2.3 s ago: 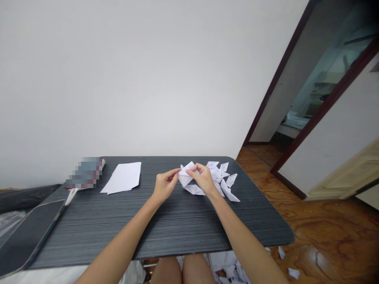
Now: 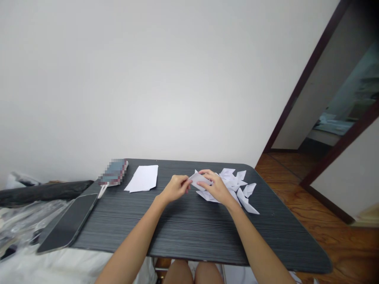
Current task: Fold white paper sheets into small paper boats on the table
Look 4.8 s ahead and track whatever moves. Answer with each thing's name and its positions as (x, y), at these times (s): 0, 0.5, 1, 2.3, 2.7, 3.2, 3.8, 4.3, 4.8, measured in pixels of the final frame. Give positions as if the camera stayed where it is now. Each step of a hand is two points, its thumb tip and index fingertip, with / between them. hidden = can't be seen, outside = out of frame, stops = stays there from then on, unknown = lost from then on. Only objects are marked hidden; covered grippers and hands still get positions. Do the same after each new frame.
folded white paper: (199, 181) (200, 183) (201, 185) (199, 188) (198, 183) (198, 187) (187, 201) (186, 196) (183, 194)
left hand: (192, 181)/(190, 190) (191, 177)/(196, 177) (193, 177)/(196, 179) (195, 182)/(199, 186) (191, 178)/(195, 177) (191, 177)/(190, 179) (184, 205)/(187, 200) (183, 201)/(187, 198) (182, 200)/(185, 199)
right hand: (199, 183)/(197, 181) (203, 181)/(196, 177) (203, 183)/(201, 183) (201, 180)/(196, 183) (201, 177)/(198, 176) (196, 183)/(197, 182) (189, 194)/(186, 195) (187, 205)/(183, 200) (187, 198)/(183, 199)

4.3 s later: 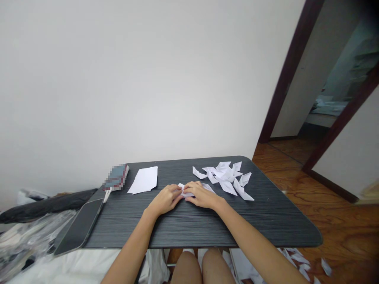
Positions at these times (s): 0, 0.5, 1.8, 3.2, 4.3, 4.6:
left hand: (182, 197)/(185, 193) (181, 196)/(184, 195) (177, 201)/(182, 197) (177, 192)/(180, 194) (173, 191)/(180, 189) (166, 194)/(173, 192)
right hand: (186, 200)/(182, 196) (185, 193)/(182, 195) (189, 201)/(181, 195) (190, 190)/(188, 193) (191, 190)/(186, 188) (199, 191)/(192, 193)

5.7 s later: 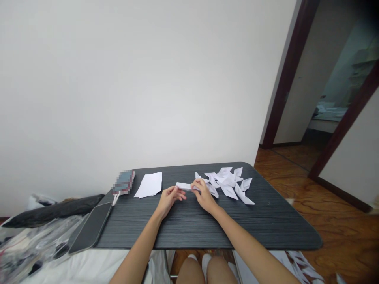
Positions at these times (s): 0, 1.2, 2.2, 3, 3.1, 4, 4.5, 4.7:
folded white paper: (184, 186) (188, 194) (185, 184) (187, 188) (187, 189) (188, 196) (191, 194) (193, 194)
left hand: (178, 187)/(183, 191) (180, 191)/(183, 190) (178, 187)/(178, 187) (180, 194)/(182, 192) (179, 194)/(181, 195) (192, 193)/(193, 193) (192, 195)/(195, 196) (193, 196)/(195, 199)
right hand: (194, 189)/(191, 190) (195, 190)/(193, 188) (193, 185)/(194, 188) (196, 183)/(197, 185) (196, 184)/(198, 187) (192, 189)/(190, 184) (192, 192)/(191, 197) (192, 191)/(191, 198)

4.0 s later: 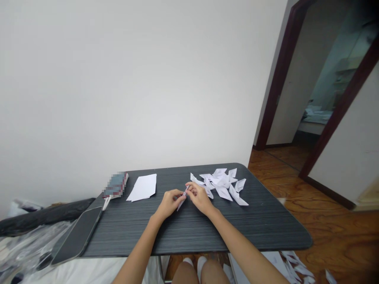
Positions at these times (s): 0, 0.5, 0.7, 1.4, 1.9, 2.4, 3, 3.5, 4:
left hand: (186, 196)/(187, 195) (186, 198)/(189, 198) (187, 199)/(190, 202) (185, 196)/(188, 192) (181, 191)/(183, 189) (185, 195)/(180, 186) (184, 195)/(182, 191) stops
right hand: (187, 191)/(185, 186) (187, 195)/(186, 200) (187, 194)/(185, 201) (188, 194)/(186, 199) (191, 192)/(184, 186) (188, 195)/(187, 181) (189, 196)/(184, 191) (189, 193)/(184, 193) (188, 189)/(187, 193)

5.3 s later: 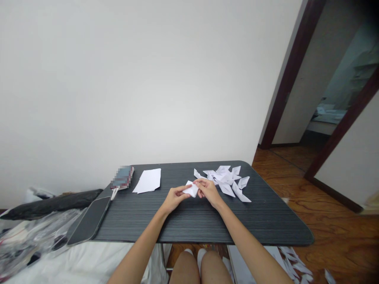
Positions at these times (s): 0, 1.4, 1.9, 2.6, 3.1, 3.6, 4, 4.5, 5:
left hand: (190, 196)/(191, 186) (183, 187)/(184, 188) (183, 188)/(184, 189) (185, 188)/(187, 190) (183, 187)/(185, 182) (188, 192)/(189, 186) (187, 187)/(189, 185) (185, 186)/(189, 191) (180, 185)/(186, 191)
right hand: (195, 182)/(193, 184) (192, 187)/(196, 188) (190, 189)/(189, 190) (188, 191)/(187, 190) (189, 186)/(193, 184) (189, 190)/(190, 185) (189, 187)/(191, 180) (188, 188)/(187, 179) (190, 190)/(187, 189)

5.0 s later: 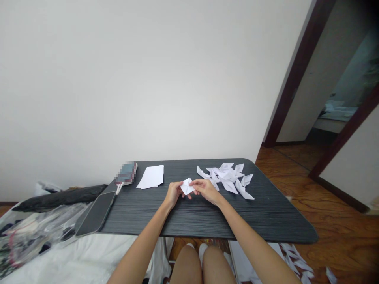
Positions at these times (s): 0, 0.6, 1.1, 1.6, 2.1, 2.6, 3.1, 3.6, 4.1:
folded white paper: (187, 186) (191, 184) (191, 187) (191, 188) (192, 189) (194, 191) (191, 188) stops
left hand: (183, 181)/(189, 188) (186, 185)/(189, 185) (188, 186)/(190, 184) (185, 185)/(189, 186) (189, 188)/(190, 187) (191, 189)/(191, 193) (186, 185)/(191, 181) (194, 190)/(195, 189) (194, 190)/(196, 191)
right hand: (193, 187)/(190, 186) (198, 179)/(193, 183) (195, 186)/(189, 182) (197, 188)/(192, 185) (195, 184)/(195, 185) (194, 185)/(194, 187) (195, 181)/(194, 184) (193, 188)/(192, 179) (192, 187)/(189, 183)

